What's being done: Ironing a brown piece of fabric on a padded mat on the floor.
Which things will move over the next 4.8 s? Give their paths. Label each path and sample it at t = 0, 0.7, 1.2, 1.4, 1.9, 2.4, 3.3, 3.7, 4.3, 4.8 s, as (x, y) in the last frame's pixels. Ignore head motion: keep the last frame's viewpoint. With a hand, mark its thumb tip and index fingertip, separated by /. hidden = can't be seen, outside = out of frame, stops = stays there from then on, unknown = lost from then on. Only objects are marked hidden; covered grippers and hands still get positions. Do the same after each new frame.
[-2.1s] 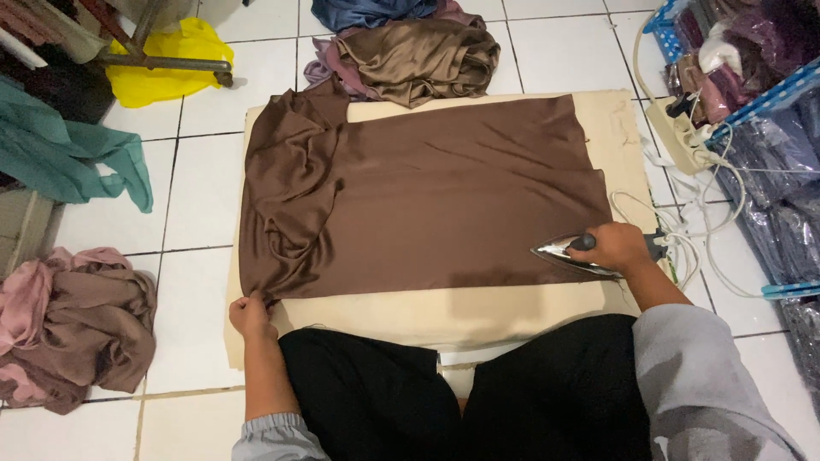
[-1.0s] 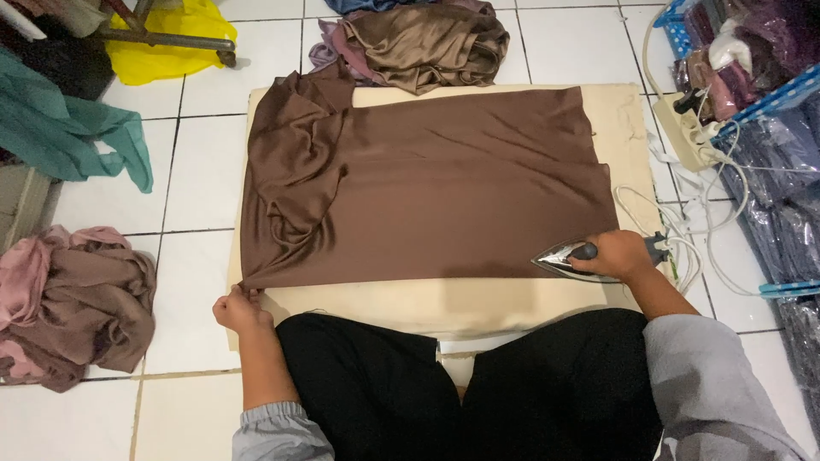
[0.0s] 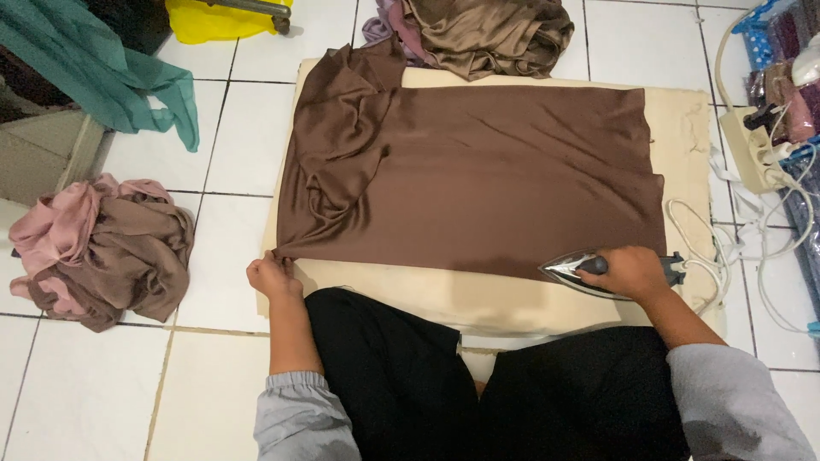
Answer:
grey electric iron: (607, 273) (534, 268) (490, 263) (476, 261) (444, 257) (422, 255) (406, 250) (400, 250) (391, 248) (383, 247)
right hand: (581, 275)/(606, 271) (510, 271)/(533, 267) (468, 263)/(485, 260) (450, 261)/(468, 256) (416, 261)/(436, 255) (392, 259)/(412, 253) (378, 253)/(394, 250) (372, 251)/(389, 248) (364, 249)/(382, 248) (355, 245)/(370, 246)

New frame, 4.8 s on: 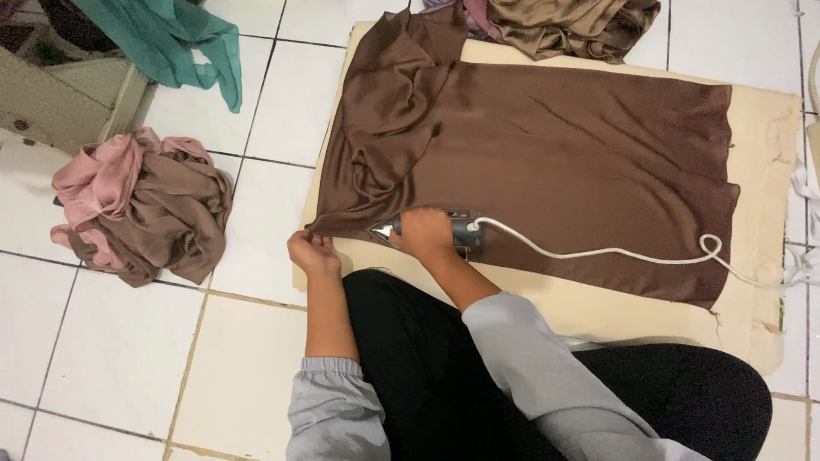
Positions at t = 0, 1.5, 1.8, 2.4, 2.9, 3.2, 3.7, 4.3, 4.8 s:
grey electric iron: (427, 233) (590, 261) (637, 272) (709, 295) (653, 288) (571, 271) (467, 249) (443, 244) (531, 254)
right hand: (397, 228)/(413, 231) (559, 254)/(585, 250) (601, 262)/(635, 264) (680, 285)/(714, 295) (618, 282)/(648, 288) (537, 265)/(562, 267) (437, 249)/(458, 251) (411, 242)/(430, 245) (500, 249)/(522, 246)

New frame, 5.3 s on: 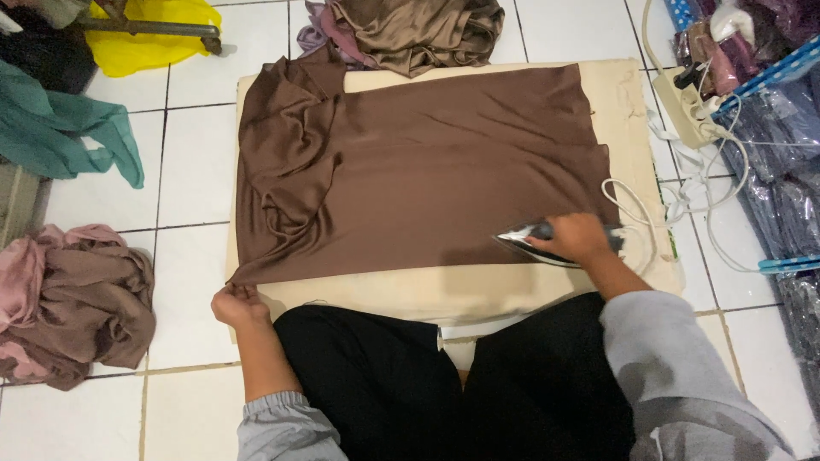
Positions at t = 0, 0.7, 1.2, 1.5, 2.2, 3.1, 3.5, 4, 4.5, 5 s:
grey electric iron: (557, 242) (568, 241) (481, 249) (414, 253) (357, 257) (564, 244) (601, 247) (504, 248) (382, 253) (357, 257)
right hand: (532, 240)/(558, 237) (537, 246)/(564, 244) (455, 254)/(476, 249) (385, 260)/(406, 253) (328, 266)/(346, 259) (539, 247)/(566, 244) (574, 250)/(604, 247) (474, 252)/(498, 248) (351, 259)/(369, 260) (323, 262)/(342, 256)

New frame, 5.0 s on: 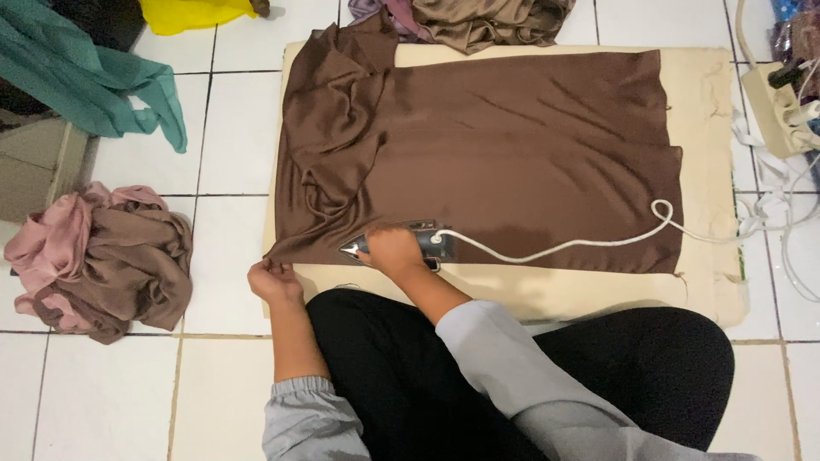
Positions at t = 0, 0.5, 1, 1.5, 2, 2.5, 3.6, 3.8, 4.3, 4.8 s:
grey electric iron: (396, 247) (508, 241) (644, 254) (614, 255) (493, 247) (389, 245) (651, 255) (666, 263) (599, 253) (484, 246)
left hand: (266, 256)/(263, 262) (262, 259)/(262, 265) (263, 259)/(263, 264) (264, 261)/(262, 266) (263, 260)/(261, 266) (266, 260)/(262, 264) (265, 265)/(264, 266) (262, 268)/(263, 261) (263, 260)/(261, 264) (293, 252)/(288, 256)
right hand: (361, 249)/(381, 244) (478, 239)/(500, 233) (612, 251)/(645, 252) (583, 254)/(611, 254) (461, 247)/(482, 242) (355, 248)/(376, 249) (620, 251)/(652, 251) (636, 257)/(665, 257) (565, 250)/(595, 251) (454, 246)/(476, 246)

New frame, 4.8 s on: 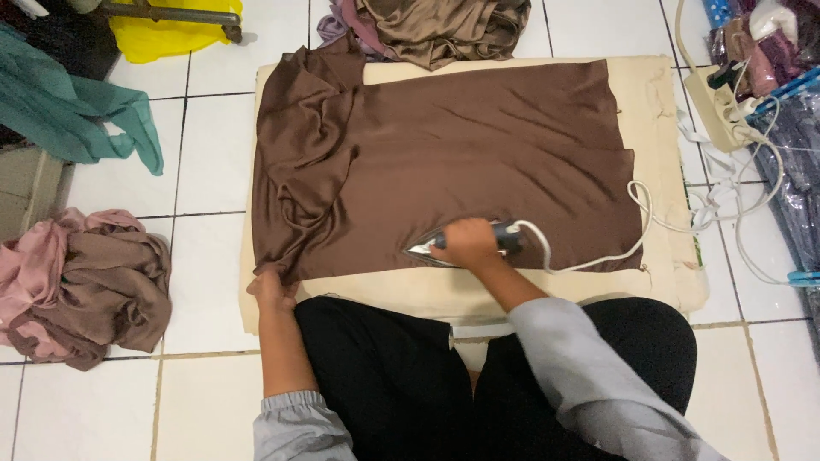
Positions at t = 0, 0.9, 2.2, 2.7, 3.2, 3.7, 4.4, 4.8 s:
grey electric iron: (463, 243) (429, 241) (545, 246) (411, 248) (401, 250) (526, 249) (614, 258) (590, 256)
right hand: (433, 245)/(455, 244) (398, 246)/(421, 247) (514, 249)/(538, 245) (379, 254)/(402, 252) (370, 255)/(391, 248) (496, 245)/(521, 241) (586, 257)/(616, 260) (562, 254)/(590, 259)

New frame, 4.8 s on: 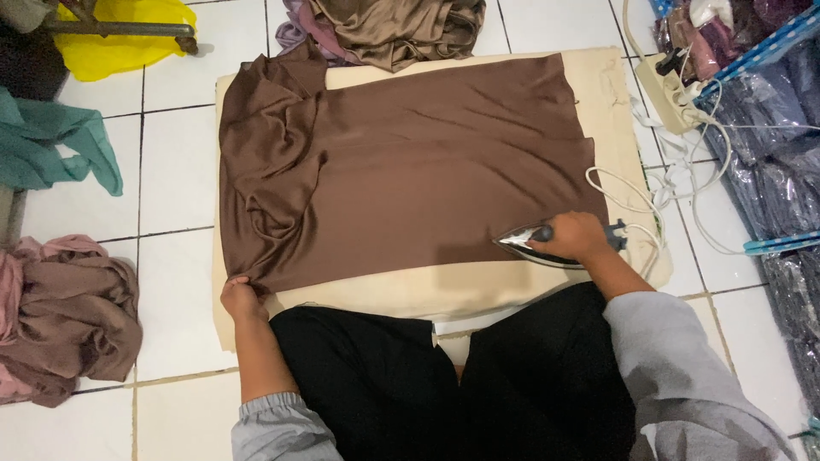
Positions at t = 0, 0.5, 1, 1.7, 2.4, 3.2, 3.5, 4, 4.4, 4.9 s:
grey electric iron: (557, 241) (472, 244) (386, 251) (429, 238) (581, 229) (537, 235) (496, 235) (426, 240) (355, 258) (405, 233)
right hand: (531, 242)/(558, 244) (444, 247)/(467, 246) (358, 260)/(377, 257) (399, 242)/(423, 237) (552, 233)/(584, 230) (508, 241)/(534, 238) (469, 238)/(493, 235) (397, 249)/(421, 244) (322, 270)/(343, 264) (372, 238)/(398, 242)

